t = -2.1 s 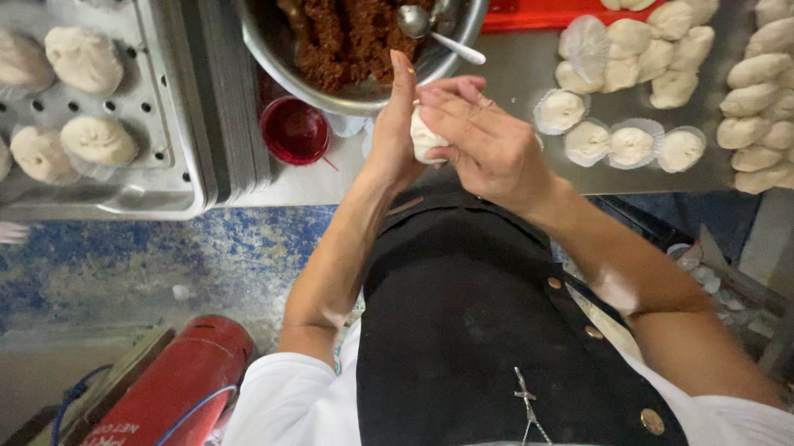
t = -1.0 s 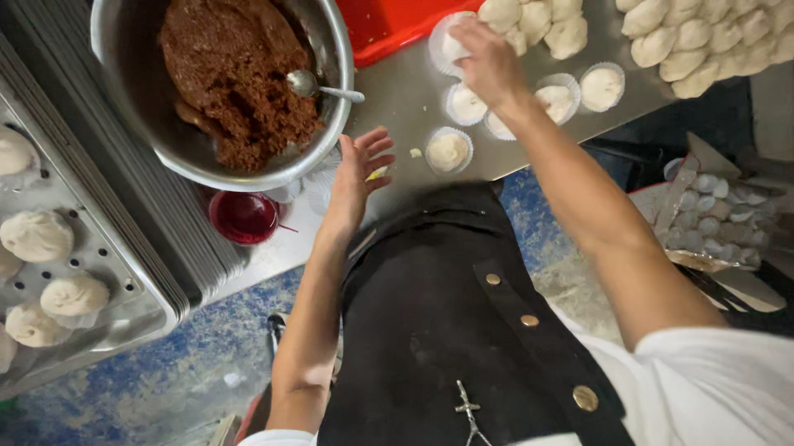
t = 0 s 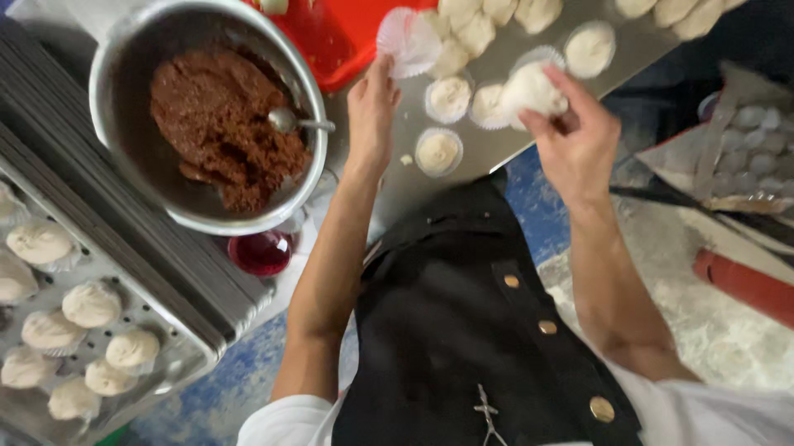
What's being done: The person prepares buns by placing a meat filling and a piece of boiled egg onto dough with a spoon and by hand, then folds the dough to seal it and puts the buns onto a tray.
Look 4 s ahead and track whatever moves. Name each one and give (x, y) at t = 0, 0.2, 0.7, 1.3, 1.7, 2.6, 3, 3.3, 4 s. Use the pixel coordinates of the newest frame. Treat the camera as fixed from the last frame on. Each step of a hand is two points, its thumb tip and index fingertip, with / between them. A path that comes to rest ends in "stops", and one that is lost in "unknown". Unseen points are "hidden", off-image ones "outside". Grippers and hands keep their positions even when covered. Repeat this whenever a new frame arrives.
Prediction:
pleated white bun: (533, 93) (479, 60) (405, 137) (521, 81) (491, 107) (390, 100) stops
white paper liner: (409, 42) (417, 56) (435, 102) (449, 137) (391, 94) (384, 95) stops
white dough piece: (537, 12) (537, 12) (537, 12) hidden hidden (541, 16) (438, 146) (363, 164) (351, 270)
left hand: (381, 64)/(389, 61) (384, 90)/(388, 71) (363, 137)/(386, 107) (363, 145)/(385, 136) (362, 97)/(365, 90) (358, 153)/(366, 140) (342, 127)/(375, 94) (301, 128)/(346, 71) (303, 261)/(325, 189)
right hand: (524, 110)/(547, 67) (462, 89)/(487, 36) (402, 164)/(403, 115) (513, 94)/(528, 55) (483, 121)/(496, 84) (544, 14)/outside (451, 137)/(444, 122) (342, 152)/(339, 92) (363, 255)/(359, 239)

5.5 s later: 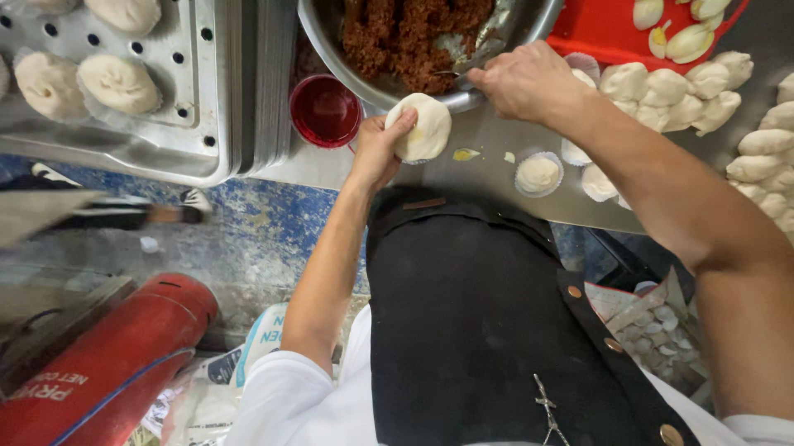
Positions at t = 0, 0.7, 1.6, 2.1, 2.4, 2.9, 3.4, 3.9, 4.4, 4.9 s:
white dough piece: (418, 126) (456, 52) (393, 125) (375, 72) (404, 85) (419, 132) (406, 136) (431, 151) (405, 159) (409, 150)
metal spoon: (464, 64) (483, 56) (439, 75) (449, 96) (465, 84) (405, 59) stops
boiled egg piece with yolk: (465, 155) (465, 155) (465, 155) (465, 155) (465, 155) (465, 155) (468, 155) (439, 152) (406, 160) (411, 150)
scoop of brown meat filling: hidden (444, 44) (393, 125) (374, 67) (403, 84) (420, 130) (407, 133) (431, 142) (406, 155) (409, 144)
left hand: (411, 113)/(423, 116) (424, 41)/(451, 31) (385, 124)/(391, 103) (360, 77)/(368, 59) (405, 77)/(397, 55) (426, 127)/(423, 106) (415, 135)/(410, 113) (433, 147)/(435, 129) (411, 156)/(407, 137) (413, 147)/(411, 128)
right hand: (494, 88)/(477, 77) (512, 91)/(503, 68) (471, 81)/(453, 72) (475, 135)/(470, 107) (486, 118)/(477, 91) (540, 116)/(541, 104) (472, 164)/(470, 146) (445, 162)/(447, 148) (438, 108)/(437, 102) (457, 124)/(456, 117)

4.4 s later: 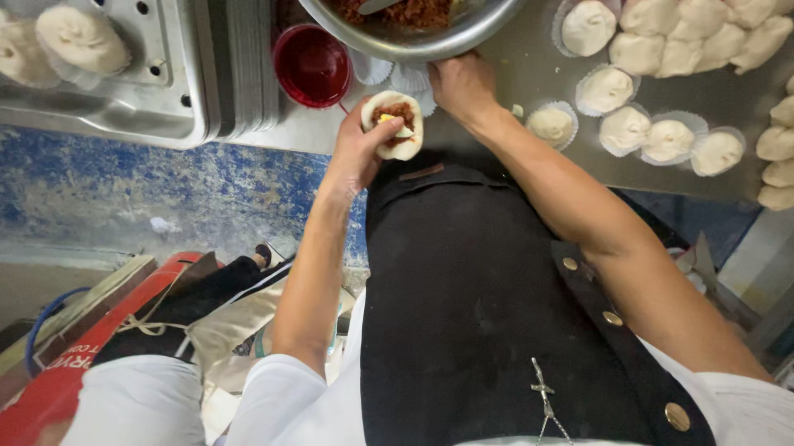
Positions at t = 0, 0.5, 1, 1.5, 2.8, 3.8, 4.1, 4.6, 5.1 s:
white dough piece: (393, 124) (398, 113) (407, 106) (418, 104) (475, 85) (493, 95) (501, 95) (509, 56) (518, 47)
boiled egg piece with yolk: (395, 125) (399, 113) (400, 111) (413, 108) (471, 84) hidden hidden hidden hidden
small egg white bit: (517, 110) (517, 110) (517, 108) (516, 106) (491, 79) hidden hidden hidden hidden
scoop of brown meat filling: (395, 119) (398, 107) (407, 103) (418, 100) (468, 78) hidden hidden hidden hidden
left hand: (399, 120)/(395, 99) (401, 109)/(399, 89) (402, 108)/(405, 74) (414, 107)/(418, 71) (487, 92)/(485, 46) (497, 85)/(527, 63) (490, 96)/(523, 22) (473, 38)/(508, 20) (484, 28)/outside
right hand: (430, 66)/(429, 60) (450, 83)/(449, 75) (505, 85)/(504, 75) (521, 116)/(521, 102) (509, 89)/(524, 76) (513, 104)/(516, 81) (511, 110)/(514, 89) (518, 73)/(524, 50) (516, 63)/(532, 36)

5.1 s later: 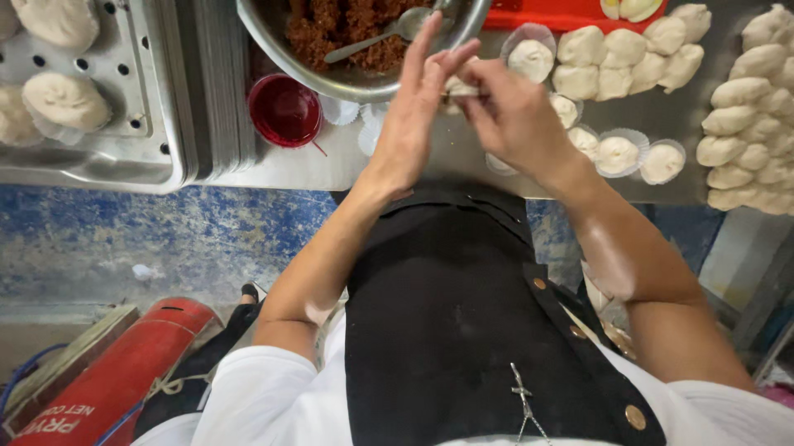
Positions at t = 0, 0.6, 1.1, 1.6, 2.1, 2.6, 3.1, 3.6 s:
white dough piece: (459, 87) (450, 104) (452, 99) (450, 116) (456, 118) (444, 137) (446, 161) (410, 138)
left hand: (423, 75)/(429, 25) (414, 95)/(464, 76) (405, 64)/(456, 56) (431, 79)/(474, 89) (444, 86)/(470, 81) (420, 70)/(488, 100) (344, 134)/(365, 119) (369, 132)/(379, 125)
right hand: (462, 100)/(471, 77) (470, 115)/(477, 81) (480, 101)/(486, 88) (469, 124)/(474, 105) (465, 137)/(466, 124) (440, 161)/(433, 113) (441, 181)/(439, 138) (408, 151)/(402, 119)

